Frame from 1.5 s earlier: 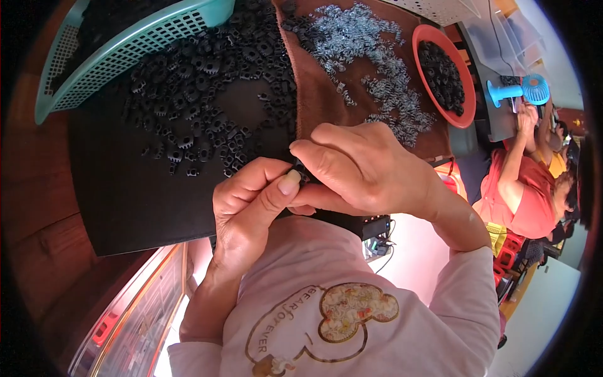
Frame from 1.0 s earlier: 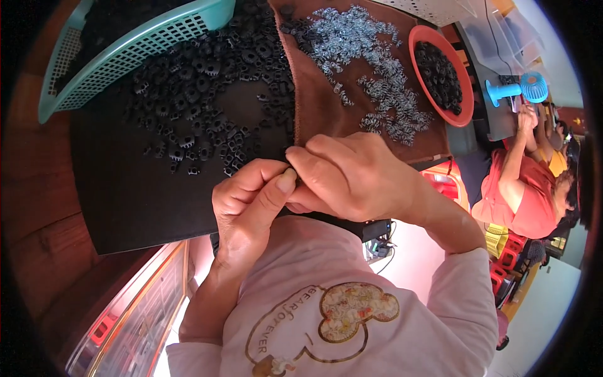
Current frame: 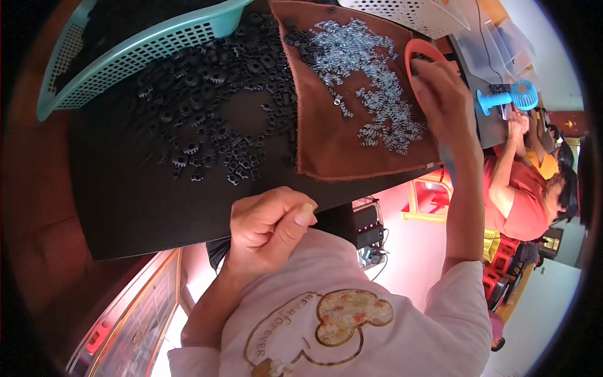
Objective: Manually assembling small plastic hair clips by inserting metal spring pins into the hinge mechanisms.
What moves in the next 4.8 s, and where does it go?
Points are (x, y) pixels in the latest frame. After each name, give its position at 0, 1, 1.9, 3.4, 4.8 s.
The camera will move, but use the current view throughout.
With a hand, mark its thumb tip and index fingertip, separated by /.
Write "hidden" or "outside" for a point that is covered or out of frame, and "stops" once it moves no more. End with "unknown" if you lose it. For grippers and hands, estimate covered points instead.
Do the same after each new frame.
black toothed clip body: hidden hidden (268, 187) (287, 188) (264, 201)
small metal spring: hidden hidden hidden (351, 95) (265, 201)
left hand: (306, 208)/(311, 209) (316, 229)/(305, 234) (261, 194)/(282, 184) (278, 195)/(289, 188) (247, 200)/(266, 197)
right hand: (418, 86)/(416, 67) (231, 162)/(225, 149) (308, 188)/(307, 165) (358, 95)/(359, 92) (303, 157)/(299, 146)

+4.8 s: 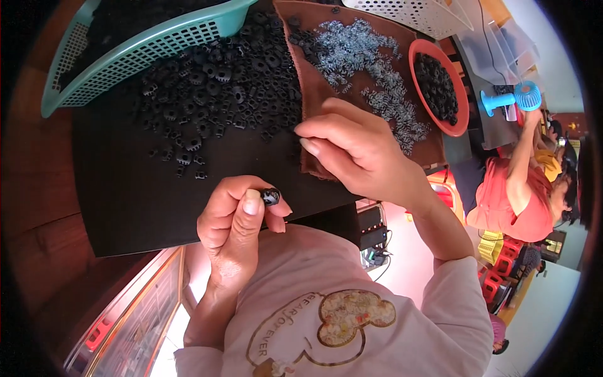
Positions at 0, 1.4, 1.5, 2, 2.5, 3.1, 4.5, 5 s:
black toothed clip body: (269, 197) (254, 181) (256, 180) (256, 182) (264, 186) (276, 190) (291, 184) (288, 194)
small metal spring: (270, 197) (255, 182) (257, 181) (257, 183) hidden hidden hidden hidden
small black hinge piece: hidden (279, 148) (278, 160) (274, 170) (271, 182) (283, 187) hidden hidden
left hand: (253, 195)/(271, 194) (235, 179)/(256, 178) (235, 178)/(256, 177) (233, 178)/(259, 179) (244, 179)/(264, 186) (260, 181)/(276, 190) (282, 188)/(289, 193) (276, 192)/(285, 198)
right hand: (310, 154)/(306, 142) (292, 157)/(279, 143) (291, 166)/(278, 153) (285, 172)/(279, 163) (283, 183)/(285, 176) (292, 194)/(288, 173) (288, 201)/(296, 172) (280, 211)/(306, 188)

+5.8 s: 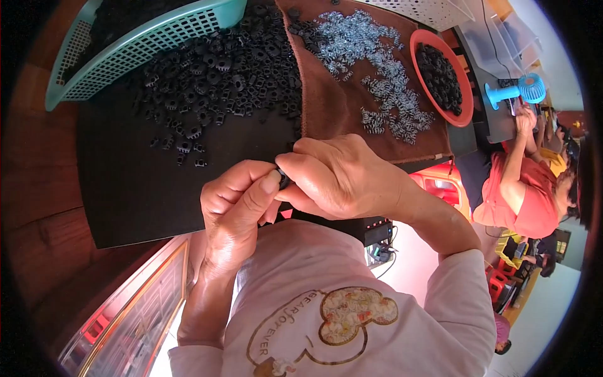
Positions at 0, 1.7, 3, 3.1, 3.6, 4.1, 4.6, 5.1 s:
small metal spring: hidden hidden hidden hidden hidden (368, 103) (359, 84) (298, 154)
left hand: (272, 179)/(282, 180) (292, 191)/(296, 187) (272, 175)/(272, 165) (273, 175)/(273, 164) (274, 175)/(271, 164) (271, 178)/(277, 165) (269, 178)/(275, 163) (262, 179)/(275, 163)
right hand: (290, 189)/(295, 166) (225, 123)/(222, 114) (394, 124)/(395, 121) (397, 135)/(395, 132) (383, 138)/(378, 130) (375, 107)/(376, 99) (368, 83)/(373, 86) (309, 148)/(327, 150)

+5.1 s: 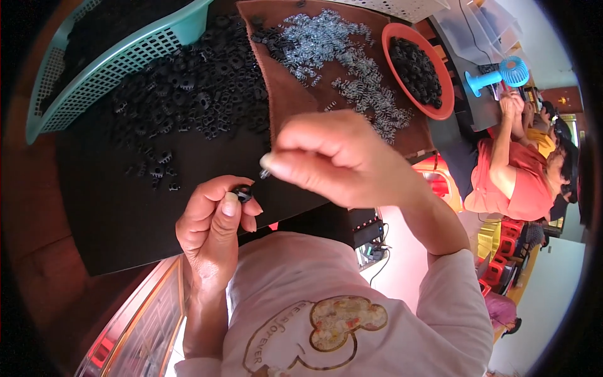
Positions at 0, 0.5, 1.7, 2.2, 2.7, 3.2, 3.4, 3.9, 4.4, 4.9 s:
black toothed clip body: (241, 193) (234, 201) (246, 203) (228, 193) (232, 191) (235, 192) (236, 193) (238, 197) (238, 194) (242, 189)
small metal spring: (265, 172) hidden (248, 203) (229, 194) (233, 192) hidden hidden hidden hidden hidden
small black hinge piece: hidden hidden hidden (241, 159) (246, 180) (239, 186) (240, 187) (242, 192) (242, 188) hidden
left hand: (231, 201)/(245, 182) (228, 202)/(240, 187) (234, 208)/(245, 194) (214, 198)/(228, 182) (216, 192)/(229, 176) (218, 195)/(230, 179) (218, 194)/(230, 179) (223, 195)/(233, 184) (224, 193)/(233, 182) (228, 192)/(234, 183)
right hand: (275, 166)/(296, 164) (246, 199)/(266, 195) (257, 142)/(251, 132) (252, 166)/(256, 153) (258, 183)/(255, 170) (259, 185)/(253, 179) (258, 185)/(257, 184) (260, 191)/(260, 192) (260, 187)/(260, 188) (256, 184)/(254, 183)

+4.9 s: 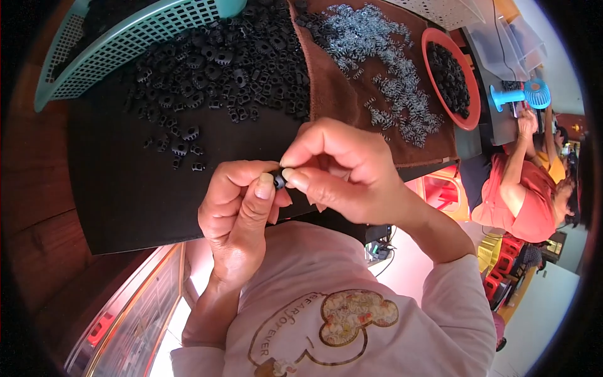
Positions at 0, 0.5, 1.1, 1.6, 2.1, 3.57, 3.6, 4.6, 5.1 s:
black toothed clip body: (279, 179) (292, 173) (324, 155) (350, 142) hidden hidden hidden hidden hidden
black toothed clip body: hidden hidden hidden hidden hidden hidden hidden (246, 183) (264, 182)
left hand: (263, 181)/(268, 171) (281, 177)/(290, 176) (282, 178)/(286, 180) (266, 179)/(285, 170) (270, 181)/(288, 173) (292, 199)/(298, 200) (291, 198)/(298, 201) (220, 181)/(257, 166) (245, 187)/(262, 166)
right hand: (295, 175)/(293, 174) (301, 175)/(310, 166) (295, 184)/(314, 170) (351, 155)/(371, 124) (465, 82)/(469, 68) (214, 108)/(210, 99) (214, 110)/(209, 100) (383, 121)/(377, 94) (404, 140)/(400, 133)

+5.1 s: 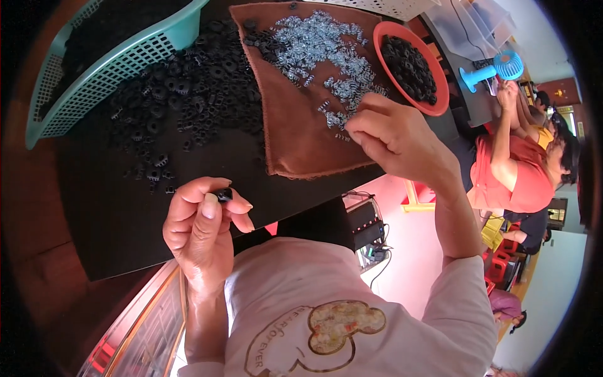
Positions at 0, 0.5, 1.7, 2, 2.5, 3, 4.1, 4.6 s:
black toothed clip body: (222, 195) (218, 195) (231, 215) (232, 212) (229, 209) (209, 199) (230, 196) (234, 198)
small metal spring: (342, 138) (322, 145) (252, 197) (233, 212) (230, 210) (212, 200) hidden hidden
small black hinge piece: hidden hidden (173, 150) (173, 150) (187, 154) (207, 159) (225, 192) (234, 194)
left hand: (204, 201)/(221, 181) (200, 200)/(219, 182) (209, 210)/(234, 200) (212, 210)/(234, 203) (209, 209)/(234, 203) (187, 203)/(217, 191) (213, 199)/(233, 199) (216, 199)/(236, 193)
right hand: (363, 137)/(358, 130) (339, 151)/(330, 140) (238, 225)/(216, 203) (226, 152)/(207, 144) (205, 158)/(198, 145) (229, 166)/(222, 155) (247, 185)/(245, 182) (256, 192)/(256, 193)

